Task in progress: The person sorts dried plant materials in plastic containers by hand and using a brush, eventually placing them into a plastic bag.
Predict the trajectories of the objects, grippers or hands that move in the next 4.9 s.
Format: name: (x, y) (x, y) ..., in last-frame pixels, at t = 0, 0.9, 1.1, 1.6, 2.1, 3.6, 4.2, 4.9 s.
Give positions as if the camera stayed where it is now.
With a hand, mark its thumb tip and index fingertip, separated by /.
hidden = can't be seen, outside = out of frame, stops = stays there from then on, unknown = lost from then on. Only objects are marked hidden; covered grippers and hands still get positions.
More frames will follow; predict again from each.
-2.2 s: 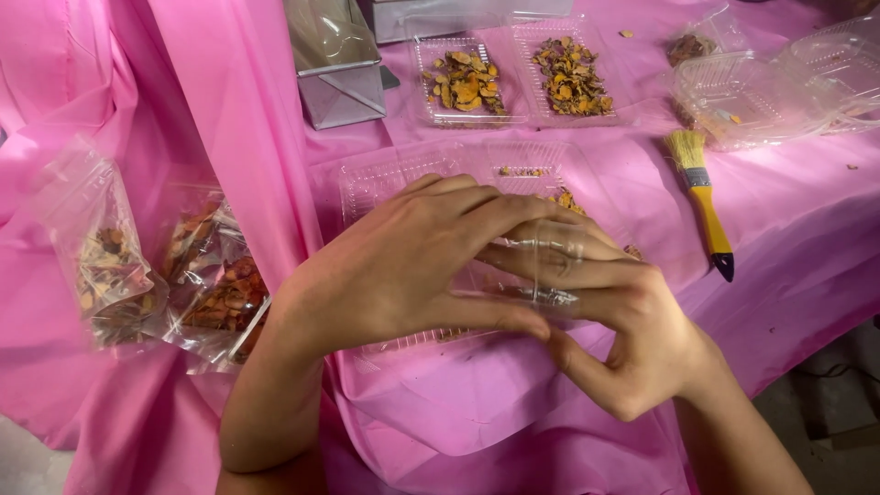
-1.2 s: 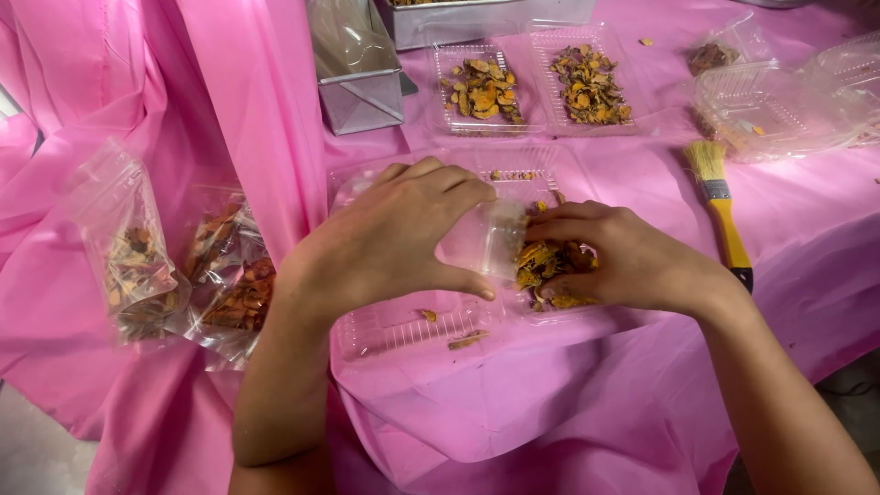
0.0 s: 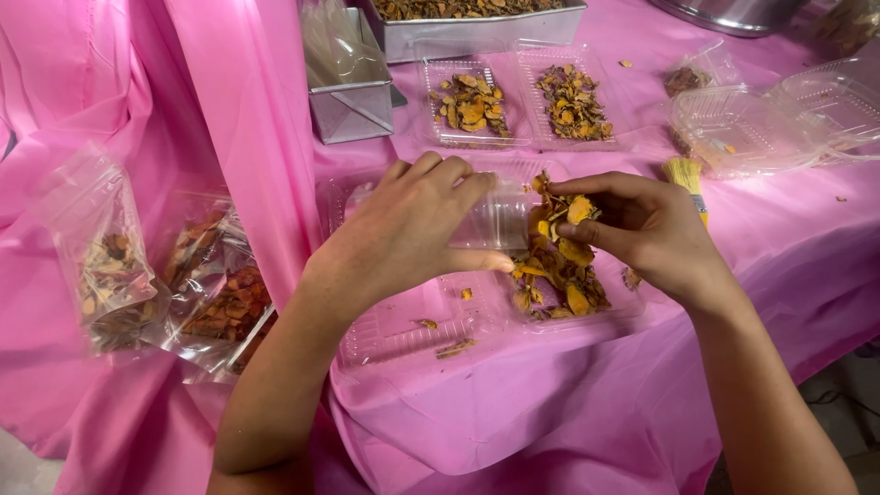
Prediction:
clear plastic zip bag: (488, 223) (505, 242) (506, 240) (509, 238) (522, 242) stops
bunch of dried yellow plant slices: (561, 241) (563, 254) (554, 248) (538, 242) (549, 245) (565, 257) (565, 263) (584, 266)
left hand: (512, 269)/(490, 183) (529, 281)/(516, 209) (531, 277)/(515, 205) (532, 274)/(516, 202) (538, 286)/(521, 214) (543, 285)/(536, 207) (547, 283)/(532, 205) (532, 284)/(535, 213)
right hand: (565, 230)/(552, 192) (566, 247)/(538, 215) (569, 248)/(537, 213) (550, 236)/(533, 216) (584, 204)/(579, 181) (573, 206)/(558, 184) (569, 239)/(567, 216) (561, 289)/(517, 263)

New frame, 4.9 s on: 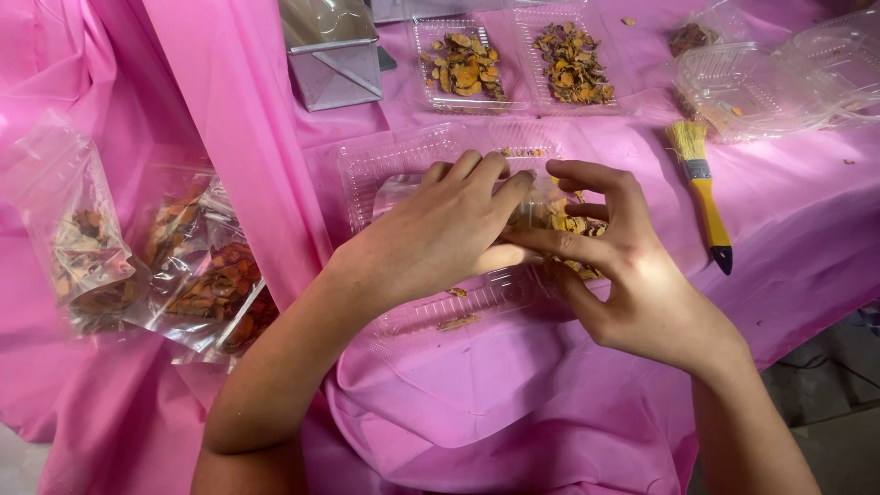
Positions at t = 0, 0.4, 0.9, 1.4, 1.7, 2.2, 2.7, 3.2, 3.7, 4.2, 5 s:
clear plastic zip bag: (520, 213) (521, 217) (529, 212) (521, 216) (491, 220) (442, 213) (460, 218) (465, 219) (485, 211) (497, 197) (505, 206)
bunch of dried yellow plant slices: (572, 234) (572, 234) (572, 234) (572, 234) (563, 225) (510, 237) (518, 254) (541, 240) (551, 168) (545, 155) (543, 195)
left hand: (528, 259)/(530, 184) (543, 265)/(544, 187) (548, 260)/(545, 170) (539, 262)/(532, 172) (511, 275)/(497, 184) (470, 257)/(458, 178) (481, 265)/(466, 180) (487, 270)/(472, 184) (520, 253)/(489, 175) (535, 229)/(479, 147) (522, 236)/(497, 150)
right hand: (558, 264)/(511, 238) (598, 219)/(590, 214) (622, 191)/(602, 183) (646, 188)/(591, 172) (557, 247)/(541, 182) (503, 282)/(471, 196) (522, 270)/(507, 237) (539, 231)/(514, 214) (555, 168)/(554, 136) (543, 150)/(552, 124) (556, 160)/(548, 168)

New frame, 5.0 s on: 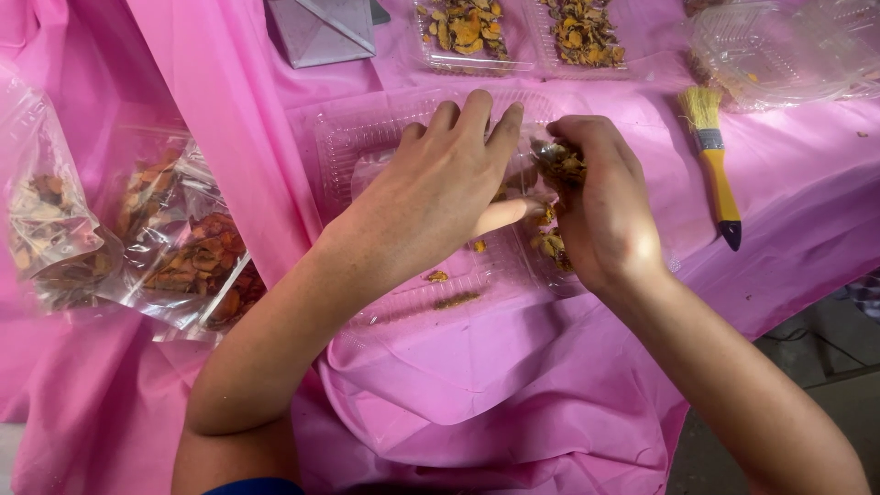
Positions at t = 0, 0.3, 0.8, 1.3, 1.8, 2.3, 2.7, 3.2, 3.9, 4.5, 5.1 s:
clear plastic zip bag: (512, 176) (514, 178) (521, 177) (513, 175) (529, 169) (526, 159) (532, 161) (538, 177) (537, 170) (521, 169) (468, 157)
open clear plastic clamshell container: (474, 201) (474, 201) (474, 201) (474, 201) (474, 201) (474, 201) (474, 201) (474, 201) (474, 201) (474, 201) (478, 183)
bunch of dried yellow plant slices: (561, 162) (568, 148) (557, 158) (546, 157) (550, 155) (546, 151) (557, 143) (556, 169) (550, 168) (526, 171) (467, 160)
left hand: (528, 209)/(505, 113) (529, 212)/(506, 121) (526, 224)/(518, 110) (532, 221)/(512, 104) (530, 210)/(536, 97) (534, 201)/(549, 81) (537, 212)/(543, 106) (532, 218)/(555, 109) (553, 215)/(589, 81) (560, 188)/(589, 56) (509, 171)/(506, 31)
right hand: (569, 125)/(559, 134) (596, 100)/(555, 104) (563, 125)/(566, 90) (573, 115)/(546, 89) (569, 115)/(533, 75) (581, 126)/(565, 109) (590, 68)/(512, 73) (597, 78)/(528, 67) (590, 119)/(566, 103) (615, 143)/(535, 136) (493, 237)/(482, 218)

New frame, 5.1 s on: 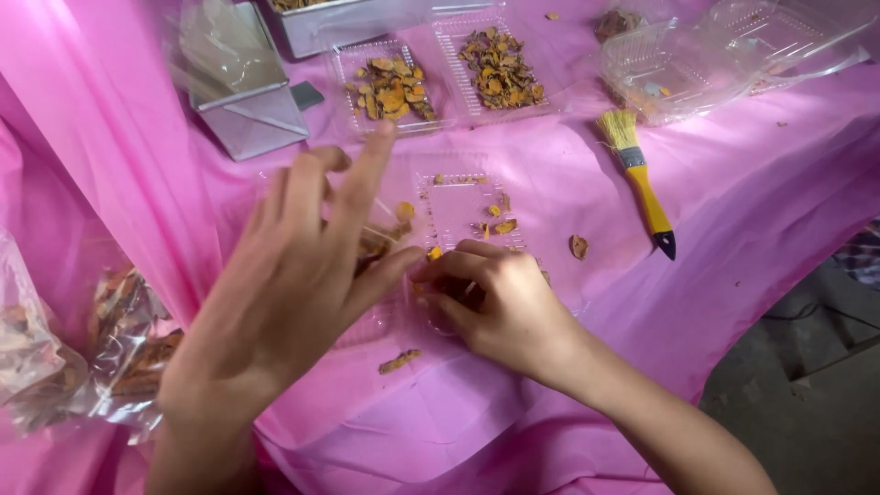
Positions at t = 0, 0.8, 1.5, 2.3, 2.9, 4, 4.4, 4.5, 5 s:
clear plastic zip bag: (374, 241) (377, 243) (386, 243) (389, 241) (392, 243) (402, 244) (421, 245) (426, 249) (427, 233)
open clear plastic clamshell container: (410, 247) (395, 242) (383, 249) stops
bunch of dried yellow plant slices: (374, 243) (379, 247) (383, 246) (388, 245) (392, 248) (402, 248) (425, 244) (430, 250) (430, 237)
left hand: (415, 245)/(385, 129) (407, 249)/(387, 159) (414, 252)/(385, 167) (418, 256)/(390, 171) (417, 253)/(395, 172) (430, 257)/(408, 172) (447, 265)/(436, 166) (411, 254)/(438, 168) (468, 264)/(446, 164)
right hand: (430, 296)/(418, 280) (455, 210)/(445, 193) (427, 322)/(426, 263) (458, 283)/(483, 294) (487, 201)/(477, 195) (491, 305)/(501, 291) (480, 311)/(485, 305) (482, 302)/(487, 304) (497, 250)/(532, 273)

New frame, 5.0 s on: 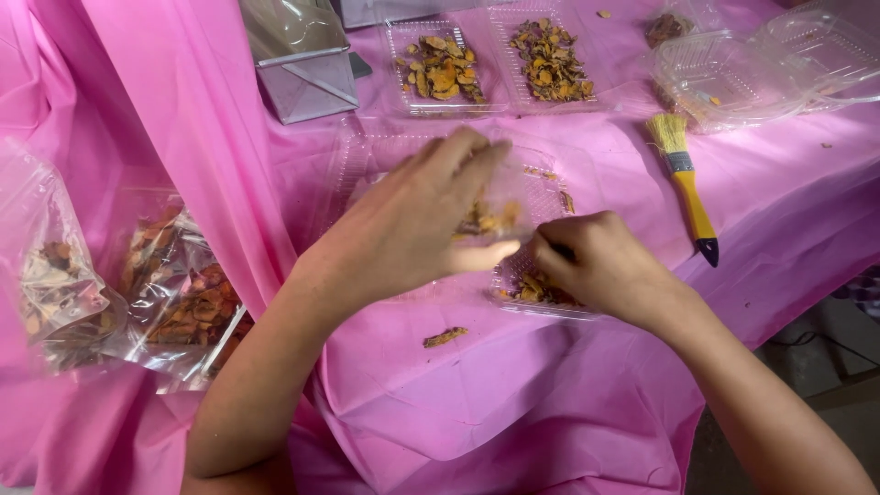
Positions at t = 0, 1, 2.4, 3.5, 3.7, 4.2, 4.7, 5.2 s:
clear plastic zip bag: (481, 214) (481, 195) (496, 196) (500, 183) (495, 179) (497, 184) stops
bunch of dried yellow plant slices: (484, 219) (475, 201) (492, 204) (505, 181) (498, 176) (501, 181) stops
left hand: (522, 249)/(508, 147) (538, 231)/(500, 101) (531, 212)/(528, 142) (538, 207)/(519, 123) (531, 203)/(507, 118) (526, 211)/(505, 134) (525, 219)/(509, 142) (525, 225)/(510, 147)
right hand: (535, 241)/(569, 268) (576, 49)/(573, 119) (542, 81)/(563, 127) (593, 95)/(591, 75) (569, 173)/(558, 182) (554, 339)/(537, 273) (544, 331)/(489, 291) (524, 317)/(521, 314)

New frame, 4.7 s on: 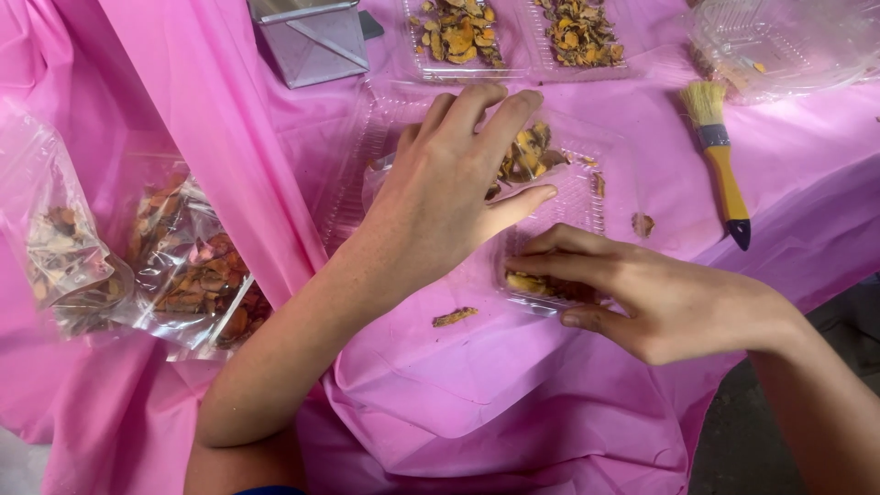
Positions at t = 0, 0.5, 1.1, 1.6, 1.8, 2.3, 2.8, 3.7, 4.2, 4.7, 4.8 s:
clear plastic zip bag: (520, 158) (523, 159) (523, 169) (528, 161) (523, 140) (522, 142) (516, 130) (517, 128) (561, 112) (548, 145) (547, 144)
bunch of dried yellow plant slices: (525, 155) (527, 156) (529, 166) (533, 158) (528, 138) (529, 138) (518, 128) (517, 127) (557, 117) (531, 155) (531, 154)
left hand: (546, 195)/(533, 109) (546, 202)/(534, 114) (547, 208)/(537, 127) (557, 201)/(544, 83) (556, 185)/(533, 63) (558, 183)/(531, 68) (548, 167)/(528, 74) (565, 168)/(534, 49) (543, 246)/(519, 41) (526, 213)/(549, 55) (533, 213)/(552, 57)
right hand: (561, 316)/(504, 271) (540, 300)/(537, 295) (560, 236)/(588, 264) (603, 2)/(591, 83) outside/(579, 51) outside/(573, 21) (594, 45)/outside (652, 62)/(577, 70) (650, 50)/(605, 74) (585, 121)/(558, 124) (584, 127)/(557, 126)

